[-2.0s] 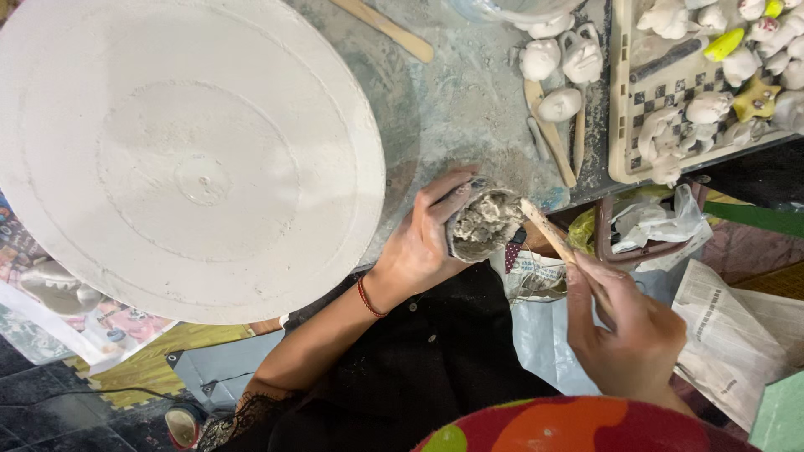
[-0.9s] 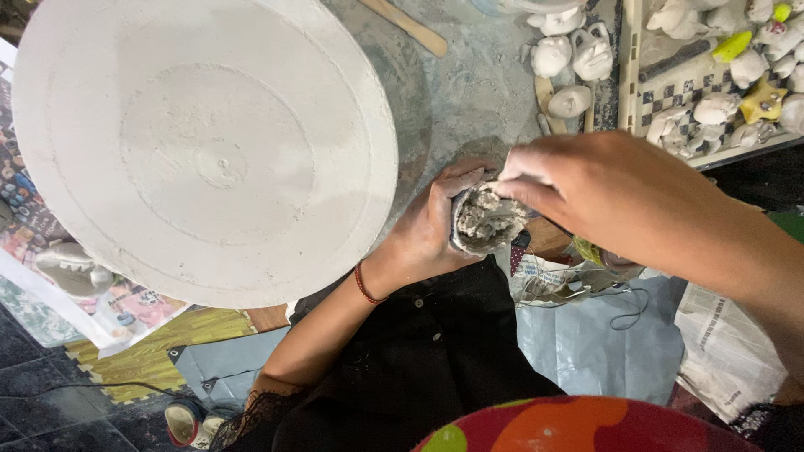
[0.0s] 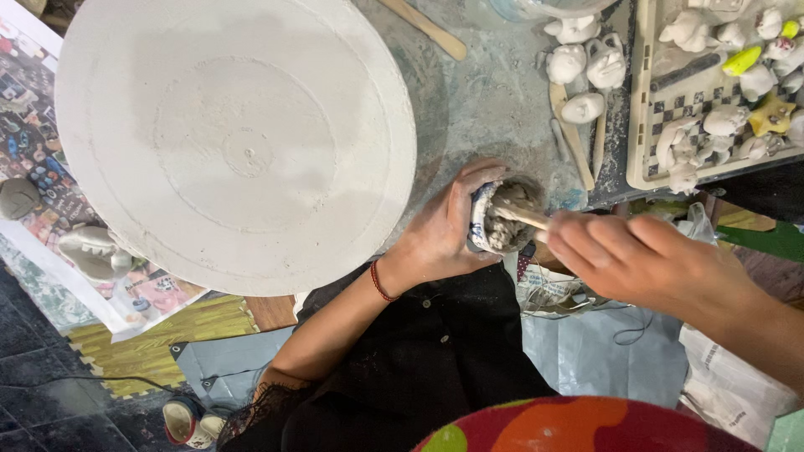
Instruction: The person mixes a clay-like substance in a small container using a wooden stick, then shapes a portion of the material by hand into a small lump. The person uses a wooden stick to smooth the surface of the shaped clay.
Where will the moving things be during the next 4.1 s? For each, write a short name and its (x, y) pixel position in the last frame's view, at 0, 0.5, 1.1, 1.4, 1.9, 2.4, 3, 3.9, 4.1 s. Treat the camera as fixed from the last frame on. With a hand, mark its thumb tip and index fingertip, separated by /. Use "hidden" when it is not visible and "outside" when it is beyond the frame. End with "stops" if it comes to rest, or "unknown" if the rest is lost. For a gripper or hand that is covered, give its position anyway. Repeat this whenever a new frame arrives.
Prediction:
small blue-and-white cup of clay: (502, 216) (505, 219) (503, 220) (507, 225) (506, 219) (503, 219) (508, 221) (509, 233) (509, 233)
clay-coated wooden stick: (526, 217) (559, 233) (527, 226) (535, 232) (561, 262) (520, 226) (537, 224) (539, 235) (540, 241)
left hand: (510, 254)/(497, 173) (511, 254)/(497, 172) (510, 254)/(501, 176) (500, 254)/(505, 179) (504, 253)/(502, 181) (513, 254)/(499, 175) (507, 254)/(506, 176) (506, 259)/(511, 186) (510, 256)/(512, 189)
right hand: (571, 242)/(584, 211) (634, 266)/(634, 239) (578, 230)/(549, 215) (550, 249)/(555, 222) (620, 297)/(604, 265) (546, 236)/(560, 207) (565, 237)/(592, 226) (595, 254)/(558, 229) (551, 254)/(540, 236)

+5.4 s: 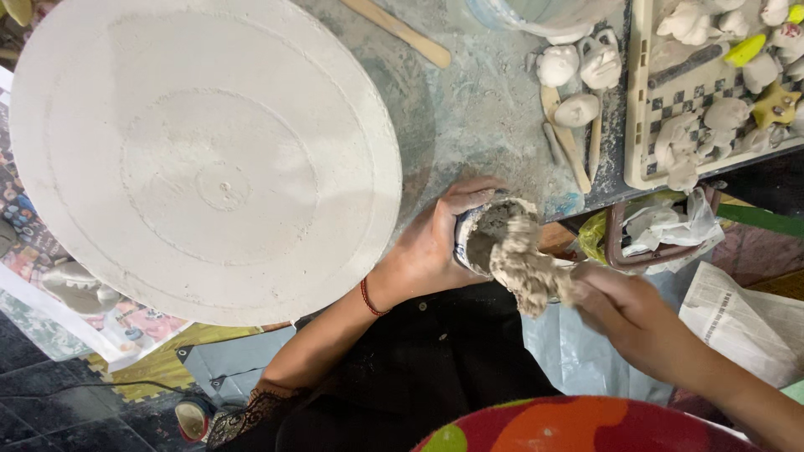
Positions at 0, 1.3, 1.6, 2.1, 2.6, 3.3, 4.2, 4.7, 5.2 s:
small blue-and-white cup of clay: (492, 235) (495, 235) (499, 231) (496, 231) (492, 230) (490, 230) (489, 229) (486, 229) (479, 223)
clay-coated wooden stick: (559, 280) (527, 243) (524, 241) (535, 241) (564, 250) (522, 238) (506, 237) (528, 243) (553, 244)
left hand: (509, 275)/(485, 196) (495, 275)/(498, 189) (511, 273)/(473, 181) (493, 273)/(490, 185) (491, 271)/(484, 184) (495, 266)/(477, 183) (489, 267)/(481, 181) (486, 274)/(483, 184) (488, 258)/(470, 181)
right hand: (574, 295)/(569, 303) (550, 249)/(549, 254) (540, 230)/(534, 240) (549, 240)/(552, 247) (589, 255)/(592, 257) (549, 246)/(553, 242) (513, 237)/(525, 240) (542, 240)/(551, 243) (571, 243)/(570, 245)

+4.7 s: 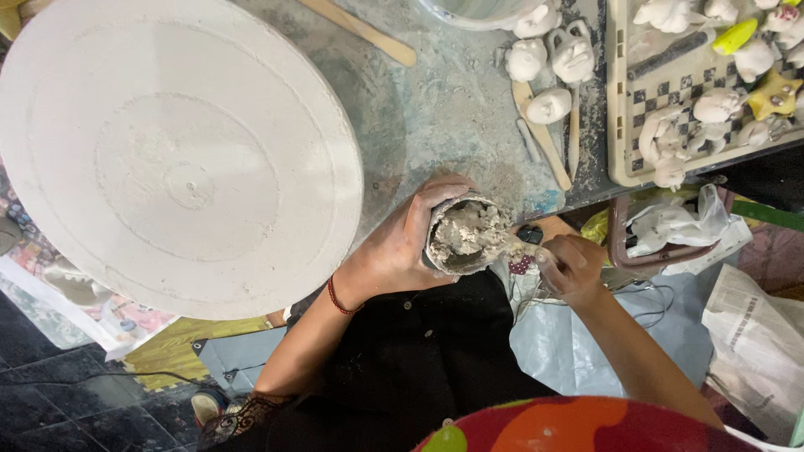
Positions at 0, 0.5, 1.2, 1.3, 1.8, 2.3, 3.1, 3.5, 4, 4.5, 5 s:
clay-coated wooden stick: (519, 249) (544, 250) (511, 241) (515, 240) (526, 277) (482, 258) (576, 279) (555, 283) (533, 218) (534, 266) (507, 266)
left hand: (468, 279)/(461, 190) (470, 264)/(447, 186) (472, 266)/(451, 186) (473, 265)/(453, 187) (473, 266)/(445, 185) (470, 270)/(444, 186) (482, 259)/(437, 194) (479, 259)/(444, 187) stops
right hand: (535, 245)/(541, 249) (564, 249)/(560, 251) (527, 245)/(529, 254) (535, 241)/(534, 249) (556, 268)/(548, 271) (527, 273)/(501, 257) (597, 300)/(608, 293) (566, 300)/(559, 289) (537, 216)/(531, 215) (546, 281)/(518, 254) (520, 282)/(524, 274)

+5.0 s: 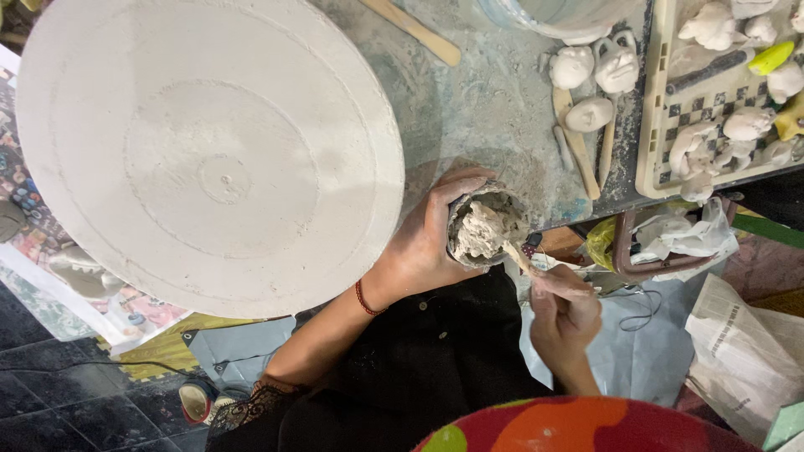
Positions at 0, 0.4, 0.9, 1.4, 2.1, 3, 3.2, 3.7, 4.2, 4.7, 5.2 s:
clay-coated wooden stick: (525, 266) (514, 275) (526, 267) (535, 249) (514, 235) (525, 251) (534, 265) (565, 262) (516, 235) (529, 232) (559, 278)
left hand: (497, 263)/(475, 183) (497, 268)/(475, 189) (497, 264)/(476, 184) (502, 265)/(475, 187) (498, 262)/(476, 181) (503, 257)/(437, 184) (501, 257)/(446, 178) (496, 267)/(470, 187) (499, 269)/(469, 192) (504, 256)/(481, 187) (499, 266)/(478, 186)
right hand: (537, 282)/(542, 275) (521, 287)/(534, 290) (535, 292)/(549, 288) (744, 315)/(686, 299) (671, 271)/(605, 279) (717, 301)/(636, 295) (752, 298)/(682, 317) (752, 300)/(704, 299) (645, 305)/(605, 289) (632, 262)/(657, 229) (696, 420)/(752, 384)

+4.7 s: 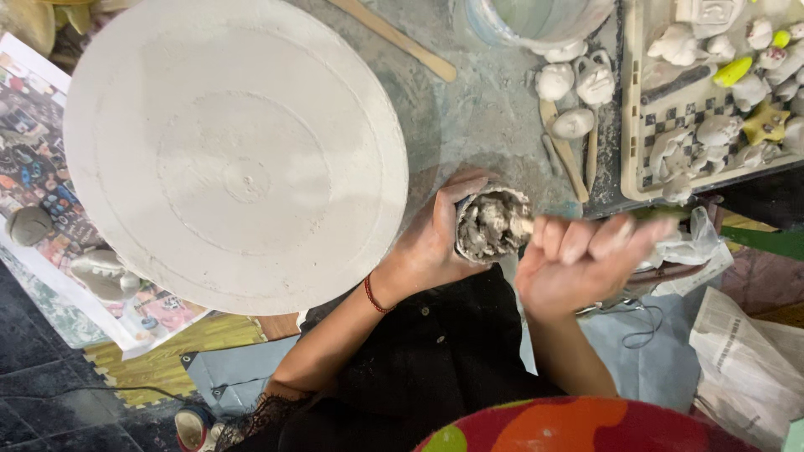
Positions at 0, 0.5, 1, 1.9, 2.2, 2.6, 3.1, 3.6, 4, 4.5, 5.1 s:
small blue-and-white cup of clay: (492, 225) (493, 225) (498, 226) (490, 219) (483, 223) (484, 224) (489, 221) (488, 220) (489, 217) (482, 203) (483, 203)
clay-coated wooden stick: (526, 226) (555, 267) (492, 259) (513, 282) (551, 263) (506, 237) (535, 227) (594, 220) (637, 248) (522, 231) (555, 227)
left hand: (503, 252)/(479, 183) (499, 263)/(477, 183) (500, 260)/(483, 186) (503, 257)/(471, 177) (494, 258)/(466, 182) (494, 255)/(470, 182) (501, 256)/(458, 173) (498, 261)/(472, 179) (485, 261)/(484, 171) (490, 242)/(464, 155) (485, 241)/(466, 155)
right hand: (624, 252)/(646, 219) (690, 398)/(736, 355) (437, 341)/(458, 333) (543, 328)/(563, 336) (712, 270)/(661, 309) (602, 192)/(588, 231) (642, 197)/(618, 228) (722, 231)/(686, 253) (730, 266)/(675, 242) (540, 237)/(552, 233) (586, 240)/(581, 236)

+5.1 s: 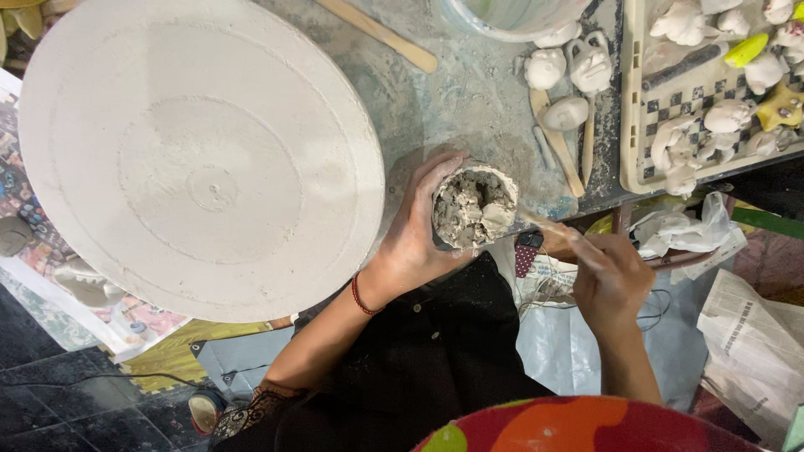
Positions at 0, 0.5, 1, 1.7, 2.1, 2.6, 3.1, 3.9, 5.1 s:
small blue-and-white cup of clay: (475, 207) (476, 208) (480, 208) (494, 227) (501, 225) (501, 221) (502, 226) (498, 230) (482, 217)
clay-coated wooden stick: (553, 227) (525, 226) (561, 229) (545, 215) (548, 213) (543, 216) (538, 234) (528, 252) (534, 246)
left hand: (479, 245)/(454, 158) (479, 245)/(456, 160) (481, 247)/(461, 159) (503, 264)/(506, 181) (493, 265)/(518, 179) (491, 259)/(520, 174) (496, 263)/(523, 178) (480, 262)/(519, 182) (495, 262)/(470, 168)
right hand: (586, 240)/(580, 236) (546, 230)/(535, 230) (595, 243)/(578, 243) (574, 239)/(554, 218) (605, 246)/(562, 218) (561, 244)/(553, 225) (548, 248)/(551, 234) (537, 255)/(539, 272) (534, 257)/(530, 272)

